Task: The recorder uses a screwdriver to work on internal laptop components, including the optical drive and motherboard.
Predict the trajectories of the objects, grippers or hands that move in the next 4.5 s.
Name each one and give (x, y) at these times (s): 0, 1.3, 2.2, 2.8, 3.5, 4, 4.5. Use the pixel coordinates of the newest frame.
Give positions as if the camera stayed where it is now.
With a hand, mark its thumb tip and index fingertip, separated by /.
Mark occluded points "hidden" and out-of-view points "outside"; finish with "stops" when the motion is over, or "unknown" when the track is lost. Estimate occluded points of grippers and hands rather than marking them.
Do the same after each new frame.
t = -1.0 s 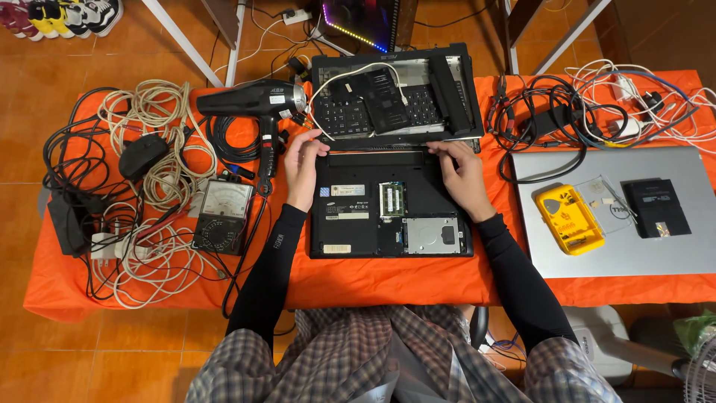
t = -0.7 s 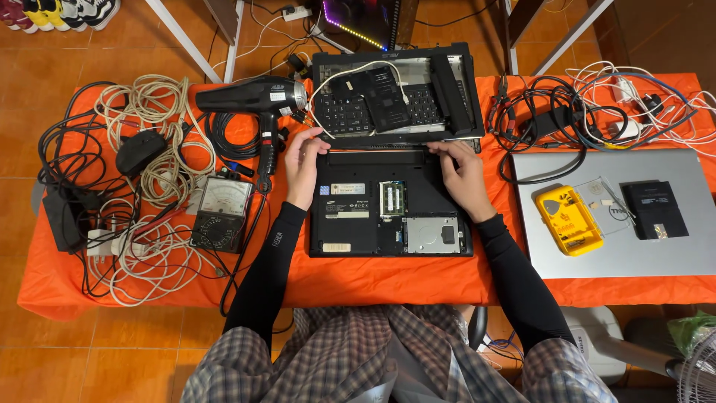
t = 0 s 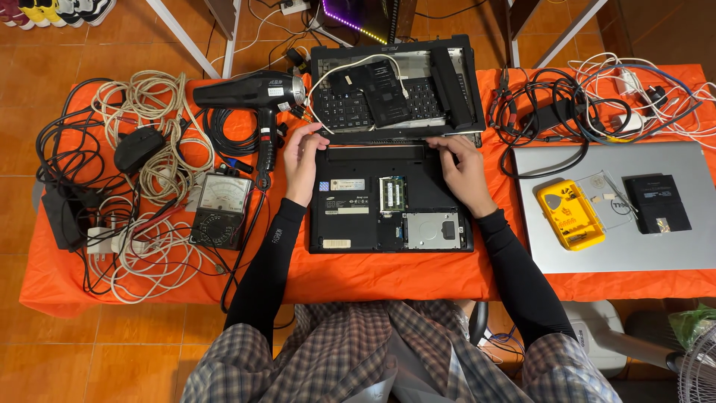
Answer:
yellow and red handled screwdriver: hidden (499, 217) (571, 232) (666, 230) (627, 236) (626, 232) (626, 242)
small dark screw: hidden hidden hidden hidden hidden (548, 217) (546, 231)
left hand: (316, 137)/(322, 125) (338, 154)/(320, 148) (334, 168)/(307, 142) (332, 190)/(315, 170) (351, 184)/(334, 169) (357, 186)/(339, 168) (339, 195)/(328, 176)
right hand: (444, 147)/(431, 140) (504, 221)/(520, 207) (594, 241)/(596, 239) outside (680, 243)/(649, 234) (681, 244)/(651, 234) (687, 254)/(653, 243)

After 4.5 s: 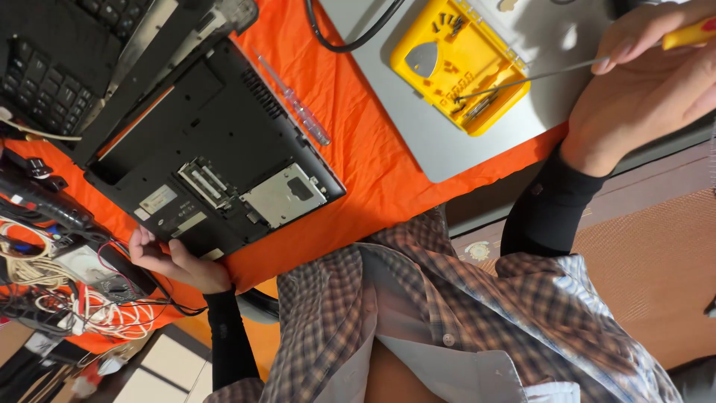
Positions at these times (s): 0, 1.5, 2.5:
yellow and red handled screwdriver: (599, 62) hidden (209, 184)
small dark screw: (458, 100) hidden (219, 216)
left hand: (172, 240)/(141, 227) (140, 184)/(143, 187) (161, 197)/(154, 181)

